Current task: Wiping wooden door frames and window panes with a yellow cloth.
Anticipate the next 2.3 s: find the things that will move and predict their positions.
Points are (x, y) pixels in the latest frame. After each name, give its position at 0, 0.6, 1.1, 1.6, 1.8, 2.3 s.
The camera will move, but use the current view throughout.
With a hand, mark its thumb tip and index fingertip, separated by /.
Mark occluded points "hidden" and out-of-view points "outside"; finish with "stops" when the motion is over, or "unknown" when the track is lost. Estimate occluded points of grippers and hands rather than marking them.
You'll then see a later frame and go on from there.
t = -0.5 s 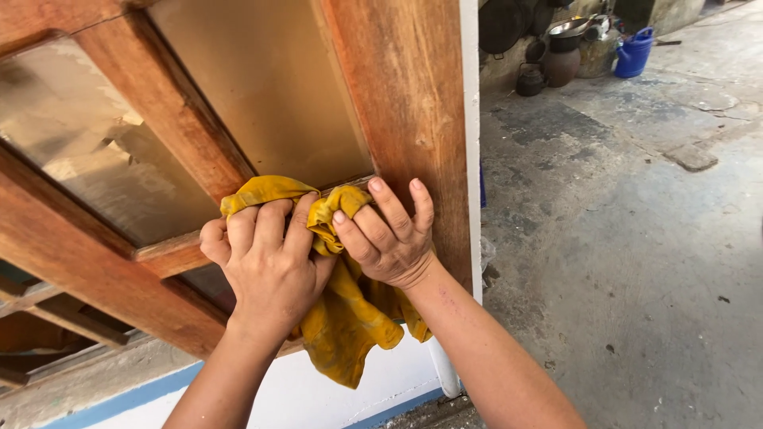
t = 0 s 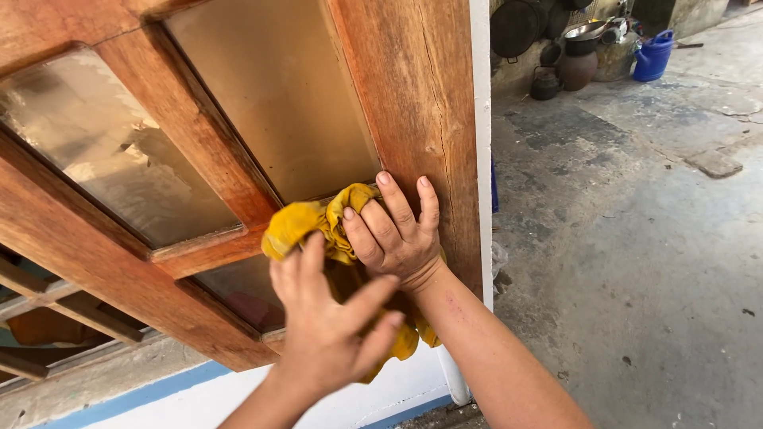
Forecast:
left hand: (388, 304)/(378, 270) (451, 367)/(454, 326) (455, 356)/(452, 302) (444, 360)/(450, 320) (438, 367)/(446, 326) (462, 356)/(445, 289)
right hand: (347, 230)/(350, 213) (345, 226)/(352, 211) (344, 226)/(353, 211) (348, 223)/(354, 211) (349, 222)/(355, 210) (352, 214)/(355, 205)

